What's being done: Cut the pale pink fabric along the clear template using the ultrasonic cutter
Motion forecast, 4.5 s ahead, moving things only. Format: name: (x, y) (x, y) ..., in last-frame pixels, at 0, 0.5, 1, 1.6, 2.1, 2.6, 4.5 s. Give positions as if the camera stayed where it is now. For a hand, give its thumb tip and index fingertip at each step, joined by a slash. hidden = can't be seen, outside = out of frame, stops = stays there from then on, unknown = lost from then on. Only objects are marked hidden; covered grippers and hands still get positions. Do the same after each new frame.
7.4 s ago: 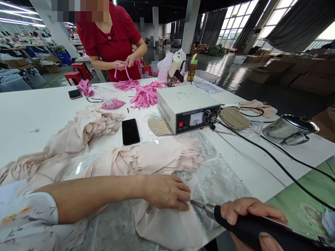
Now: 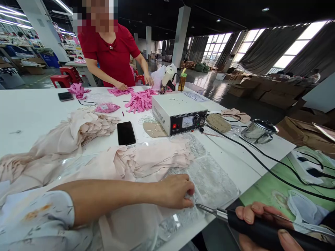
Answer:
black ultrasonic cutter handpiece: (262, 229) (267, 233) (260, 234) (264, 235) (262, 233) (263, 235) (251, 222)
left hand: (191, 207)/(190, 199) (191, 198)/(190, 199) (189, 199)/(191, 203) (186, 204)/(188, 207) (178, 215)/(185, 211) (177, 215)/(183, 215) (177, 216)/(181, 218)
right hand: (280, 230)/(271, 218) (289, 233)/(277, 219) (289, 236)/(266, 218) (287, 234)/(268, 218) (287, 236)/(268, 218) (288, 239)/(268, 220) (271, 223)/(261, 211)

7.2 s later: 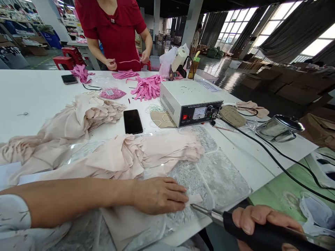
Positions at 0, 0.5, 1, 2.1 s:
pale pink fabric piece: (136, 220) (136, 221) (139, 221) (145, 201)
left hand: (178, 211)/(182, 210) (178, 211)/(183, 213) (182, 211)/(185, 211) (179, 204)/(180, 200)

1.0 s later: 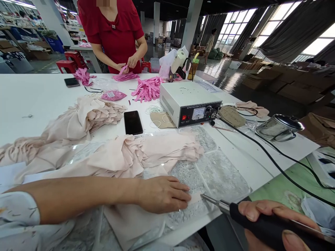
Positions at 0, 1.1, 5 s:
pale pink fabric piece: (139, 220) (145, 199) (139, 213)
left hand: (181, 210)/(184, 210) (178, 203)/(179, 199) (174, 204)/(174, 205)

